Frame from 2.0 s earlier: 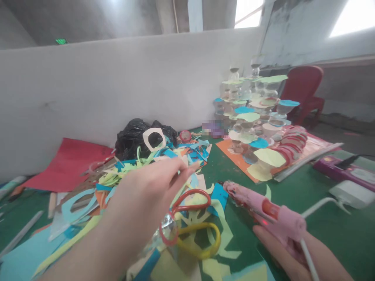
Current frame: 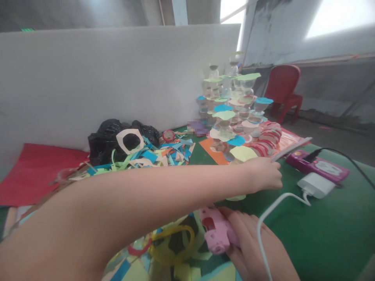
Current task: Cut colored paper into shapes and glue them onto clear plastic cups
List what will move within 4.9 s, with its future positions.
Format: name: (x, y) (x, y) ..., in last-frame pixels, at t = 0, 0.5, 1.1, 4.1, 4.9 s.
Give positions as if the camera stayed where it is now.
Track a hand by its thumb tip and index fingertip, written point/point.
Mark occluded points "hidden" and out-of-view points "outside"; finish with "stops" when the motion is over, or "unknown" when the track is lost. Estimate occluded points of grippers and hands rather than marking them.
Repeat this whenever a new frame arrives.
pink hot glue gun: (216, 229) (214, 227) (213, 226) (174, 176) (176, 177)
long translucent glue stick: (291, 150) (296, 144) (300, 142) (163, 242) (153, 267)
left hand: (261, 180)/(262, 189) (277, 163)/(274, 169) (281, 156)/(284, 160) (168, 246)/(182, 261) (166, 225)/(172, 242)
right hand: (230, 230)/(219, 213) (229, 229)/(218, 214) (234, 227)/(218, 216) (187, 182)/(182, 171) (187, 187)/(184, 172)

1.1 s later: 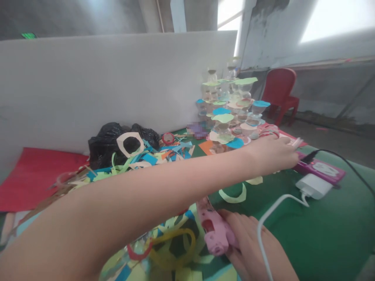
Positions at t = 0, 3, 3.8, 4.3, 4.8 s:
pink hot glue gun: (214, 229) (174, 179) (177, 179) (179, 185) (179, 185)
long translucent glue stick: (297, 144) (165, 245) (155, 270) (158, 279) outside
left hand: (280, 158)/(283, 161) (170, 249)/(184, 264) (168, 228)/(173, 245) (171, 227)/(174, 243) (169, 229)/(174, 244)
right hand: (234, 230)/(219, 218) (187, 184)/(183, 174) (187, 190)/(184, 174) (189, 193)/(183, 173) (189, 195)/(183, 175)

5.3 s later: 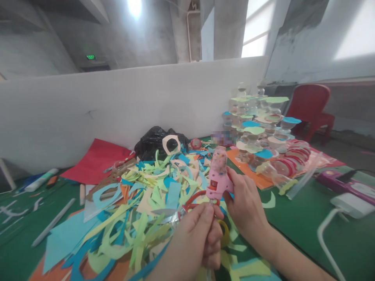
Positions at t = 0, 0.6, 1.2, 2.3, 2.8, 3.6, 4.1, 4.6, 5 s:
clear plastic cup with red rim: (178, 215) (178, 215) (178, 215) hidden (181, 220) (172, 190) (174, 191) stops
pink hot glue gun: (218, 177) (218, 178) (218, 179) (222, 179) (217, 183) (213, 186) stops
long translucent glue stick: (210, 239) (210, 241) (212, 238) (291, 243) (282, 241) (282, 221) (277, 205) (277, 203) (276, 202)
left hand: (220, 202)/(221, 219) (224, 203)/(223, 220) (225, 205)/(223, 219) (204, 218)/(209, 218) (189, 238)/(184, 218) (175, 198)/(173, 186) stops
right hand: (226, 186)/(225, 167) (225, 188)/(224, 169) (223, 189)/(224, 169) (216, 186)/(217, 191) (213, 190)/(211, 193) (206, 195)/(221, 222) (201, 198)/(217, 221) stops

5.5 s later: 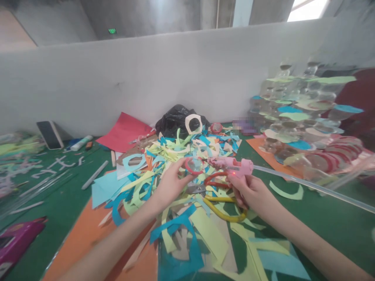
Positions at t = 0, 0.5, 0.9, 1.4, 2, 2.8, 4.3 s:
clear plastic cup with red rim: (194, 165) (189, 163) (189, 163) (189, 163) (188, 162) (202, 168) (201, 167)
long translucent glue stick: (312, 186) (310, 186) (307, 185) (306, 183) (304, 187) (316, 183) (311, 179)
right hand: (225, 175)/(236, 194) (224, 177)/(233, 197) (223, 177)/(235, 199) (224, 177)/(242, 202) (224, 178)/(239, 200) (228, 175)/(240, 197) (228, 178)/(236, 197)

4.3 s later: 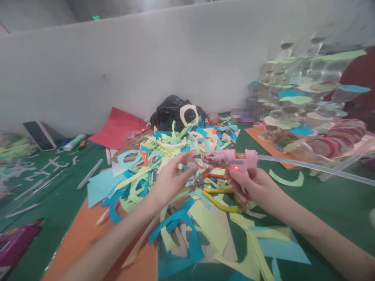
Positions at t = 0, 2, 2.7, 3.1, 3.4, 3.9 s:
clear plastic cup with red rim: (198, 160) (182, 148) (179, 146) (173, 140) (126, 121) (73, 168)
pink hot glue gun: (236, 160) (246, 150) (241, 155) (240, 158) stops
long translucent glue stick: (316, 167) (295, 218) (247, 216) (238, 213) stops
left hand: (196, 166)/(193, 155) (183, 152)/(180, 143) (180, 152)/(175, 138) (175, 147)/(169, 134) (135, 132)/(129, 123) (83, 173)/(75, 167)
right hand: (225, 170)/(234, 189) (243, 156)/(246, 157) (245, 160)/(247, 153) (250, 158)/(247, 158) (247, 153)/(243, 152) (183, 167)/(186, 169)

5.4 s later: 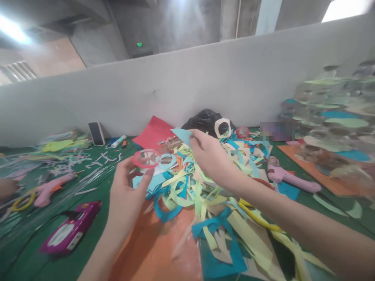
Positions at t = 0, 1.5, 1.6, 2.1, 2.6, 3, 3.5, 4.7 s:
clear plastic cup with red rim: (146, 161) (215, 175) (216, 177) (218, 177) (218, 177) (218, 178) (217, 181) hidden
light blue paper square: (184, 137) (232, 166) (230, 172) (233, 172) (232, 171) (235, 169) (233, 173) (200, 163)
scissors with red and yellow handles: (253, 205) (253, 205) (253, 205) (253, 205) (253, 205) (253, 205) (253, 205) (243, 194)
left hand: (153, 167)/(143, 158) (219, 182)/(214, 168) (221, 184)/(216, 169) (223, 183)/(219, 169) (221, 183)/(217, 170) (221, 185)/(218, 170) (221, 186)/(218, 172) (197, 165)/(192, 165)
right hand: (193, 138)/(184, 141) (233, 181)/(221, 159) (232, 184)/(220, 160) (235, 179)/(223, 158) (234, 179)/(221, 160) (233, 182)/(222, 159) (230, 186)/(218, 163) (248, 195)/(251, 195)

